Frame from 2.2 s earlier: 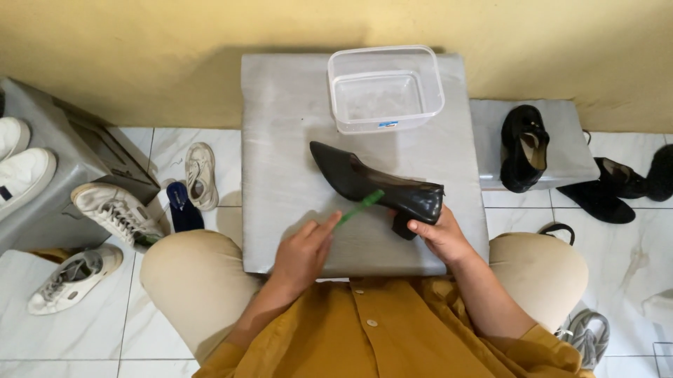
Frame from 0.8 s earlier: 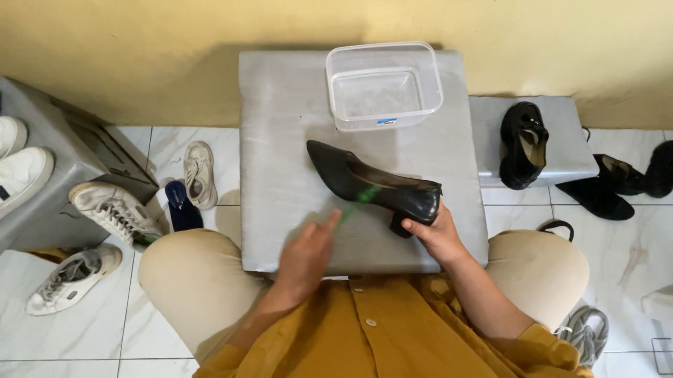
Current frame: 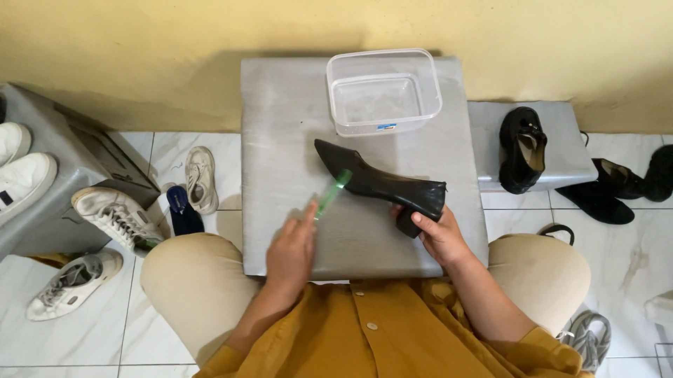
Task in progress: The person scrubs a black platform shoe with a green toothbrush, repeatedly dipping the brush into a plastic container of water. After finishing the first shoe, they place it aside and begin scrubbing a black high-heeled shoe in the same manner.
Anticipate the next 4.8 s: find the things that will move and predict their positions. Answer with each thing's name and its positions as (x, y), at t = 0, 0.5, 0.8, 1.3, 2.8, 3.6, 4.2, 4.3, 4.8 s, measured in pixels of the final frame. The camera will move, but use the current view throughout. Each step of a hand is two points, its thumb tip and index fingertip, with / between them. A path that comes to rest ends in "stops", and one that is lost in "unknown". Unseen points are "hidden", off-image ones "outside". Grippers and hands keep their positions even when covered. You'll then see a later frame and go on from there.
black high-heeled shoe: (381, 186) (376, 192) (374, 193) (361, 206) (353, 206) (371, 201) (364, 200) (362, 199) (358, 200)
green toothbrush: (330, 194) (348, 208) (312, 189) (314, 192) (349, 144) (367, 86) (345, 118) (341, 116) (309, 149)
left hand: (313, 228)/(318, 203) (322, 237)/(332, 214) (299, 223)/(302, 196) (298, 223)/(302, 199) (322, 175)/(331, 150) (349, 94)/(348, 101) (321, 137)/(329, 122) (318, 136)/(321, 119) (294, 178)/(297, 157)
right hand: (410, 212)/(411, 197) (403, 222)/(413, 198) (399, 231)/(412, 207) (382, 251)/(392, 205) (387, 237)/(371, 230) (402, 232)/(383, 222) (397, 231)/(380, 222) stops

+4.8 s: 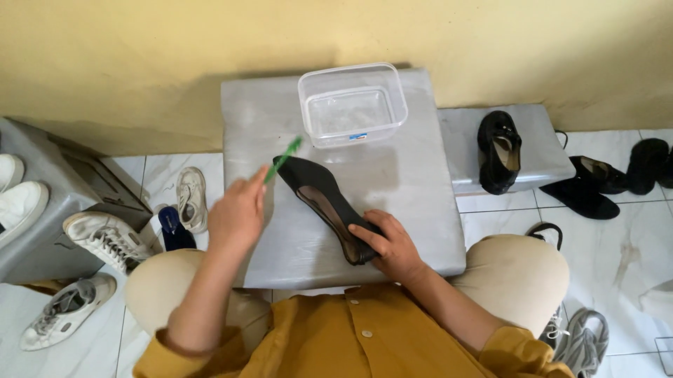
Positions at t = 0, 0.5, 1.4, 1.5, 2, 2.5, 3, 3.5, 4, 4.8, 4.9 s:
black high-heeled shoe: (330, 207) (327, 206) (327, 208) (327, 208) (325, 209) (323, 212) (318, 215) (318, 214) (322, 212) (329, 206) (328, 206)
green toothbrush: (280, 161) (289, 189) (314, 210) (341, 226) (334, 222) (312, 207) (304, 205) (307, 201) (269, 186) (288, 192) (265, 185)
left hand: (266, 189)/(269, 169) (274, 218)/(278, 196) (294, 234)/(304, 214) (310, 245)/(326, 228) (304, 244)/(318, 225) (291, 232)/(301, 214) (283, 230)/(293, 208) (283, 229)/(294, 207) (252, 218)/(258, 196) (272, 219)/(277, 196) (257, 216)/(259, 193)
right hand: (366, 234)/(350, 226) (366, 230)/(348, 224) (371, 232)/(360, 216) (369, 232)/(360, 217) (369, 230)/(355, 218) (368, 232)/(352, 224) (357, 242)/(343, 233) (356, 241)/(342, 232) (361, 234)/(346, 227) (368, 233)/(359, 214) (368, 233)/(359, 214)

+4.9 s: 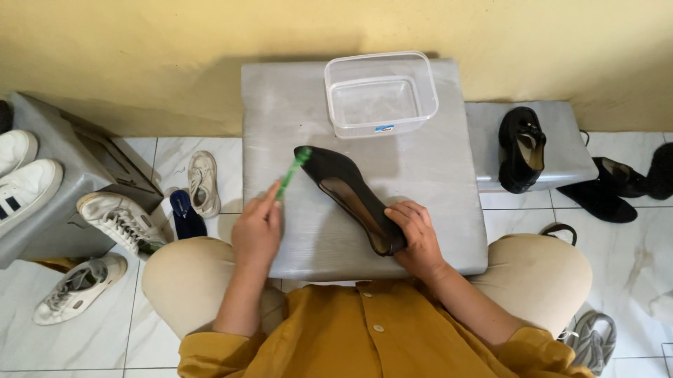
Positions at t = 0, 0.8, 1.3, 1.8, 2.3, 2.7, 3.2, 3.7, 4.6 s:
black high-heeled shoe: (352, 198) (363, 194) (363, 191) (362, 191) (369, 189) (380, 188) (376, 185) (376, 182) (355, 199)
green toothbrush: (289, 174) (298, 175) (336, 198) (343, 208) (334, 205) (340, 197) (354, 202) (393, 234) (340, 196)
left hand: (279, 205)/(283, 183) (286, 203)/(290, 183) (312, 220)/(324, 201) (321, 231)/(332, 212) (316, 229)/(327, 207) (316, 225)/(325, 204) (334, 230)/(341, 207) (358, 247)/(376, 232) (318, 224)/(327, 203)
right hand: (391, 228)/(385, 209) (380, 240)/(399, 197) (382, 239)/(401, 196) (384, 235)/(403, 194) (393, 228)/(416, 194) (406, 215)/(422, 188) (389, 224)/(419, 197) (386, 220)/(418, 193) (387, 236)/(383, 215)

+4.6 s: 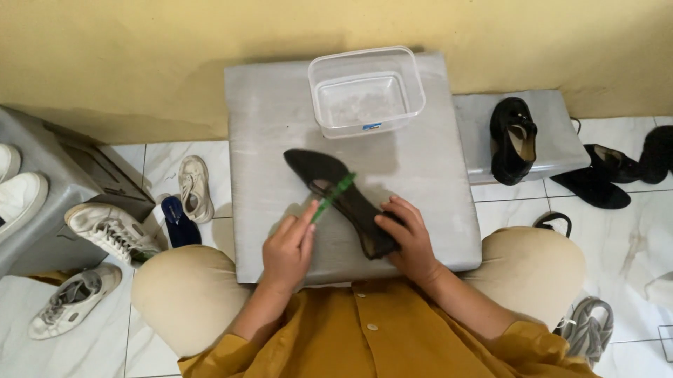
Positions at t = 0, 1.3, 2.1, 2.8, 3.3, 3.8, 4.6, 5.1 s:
green toothbrush: (330, 197) (330, 202) (292, 184) (286, 180) (295, 177) (298, 179) (344, 92) (345, 92)
left hand: (308, 227)/(317, 205) (311, 228)/(319, 208) (281, 215)/(284, 191) (277, 209)/(279, 189) (283, 206)/(285, 184) (287, 209)/(289, 186) (318, 117)/(327, 96) (326, 101)/(324, 106)
right hand: (379, 235)/(375, 215) (381, 223)/(370, 217) (385, 222)/(375, 210) (376, 237)/(395, 197) (371, 240)/(385, 197) stops

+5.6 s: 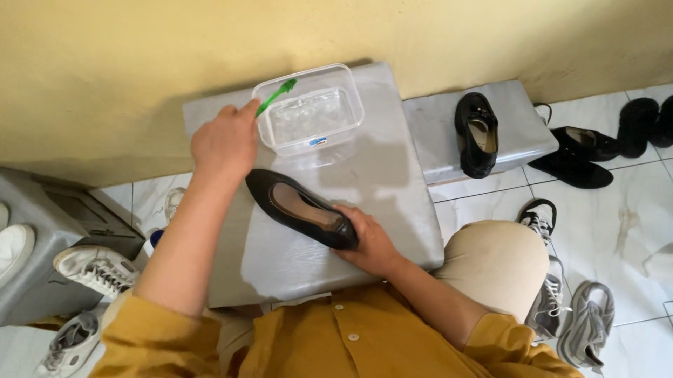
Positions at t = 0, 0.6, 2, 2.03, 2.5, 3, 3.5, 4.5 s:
black high-heeled shoe: (303, 210) (301, 210) (324, 196) (324, 196) (315, 196) (313, 194) (316, 194) (315, 201)
green toothbrush: (272, 98) (252, 150) (271, 200) (277, 203) (298, 210) (315, 218) (308, 213) (223, 201)
left hand: (252, 122)/(252, 106) (237, 177)/(238, 157) (257, 234)/(258, 213) (264, 238)/(267, 218) (273, 248)/(281, 227) (289, 248)/(298, 229) (281, 244)/(291, 224) (219, 229)/(216, 209)
right hand: (331, 253)/(332, 204) (332, 252)/(338, 205) (347, 232)/(356, 203) (347, 232)/(356, 203) (334, 232)/(346, 203) (332, 231)/(344, 202) (339, 228)/(350, 200) (343, 242)/(355, 212)

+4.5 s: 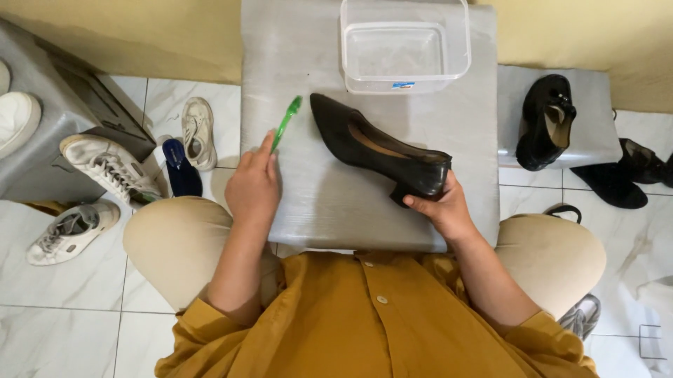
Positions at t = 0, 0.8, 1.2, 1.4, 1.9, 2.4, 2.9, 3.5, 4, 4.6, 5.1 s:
black high-heeled shoe: (380, 151) (363, 166) (360, 165) (361, 166) (361, 167) (352, 176) (358, 170) (357, 167) (358, 167) (353, 174) (352, 173)
green toothbrush: (284, 125) (294, 125) (306, 136) (275, 124) (298, 134) (304, 137) (292, 129) (268, 120) (284, 126) (339, 153) (298, 136)
left hand: (273, 156)/(274, 132) (275, 162)/(281, 139) (284, 162)/(291, 142) (260, 154)/(264, 135) (274, 160)/(281, 139) (283, 166)/(291, 145) (274, 162)/(281, 139) (251, 160)/(253, 136) (267, 161)/(273, 139) (312, 180)/(323, 161) (278, 168)/(285, 145)
right hand: (401, 202)/(421, 174) (386, 219)/(402, 170) (385, 218)/(401, 170) (385, 217)/(401, 170) (386, 219)/(402, 171) (392, 213)/(393, 186) (405, 198)/(399, 186) (408, 194)/(398, 183) (407, 194)/(397, 183) (394, 202)/(386, 197) (395, 202)/(385, 195)

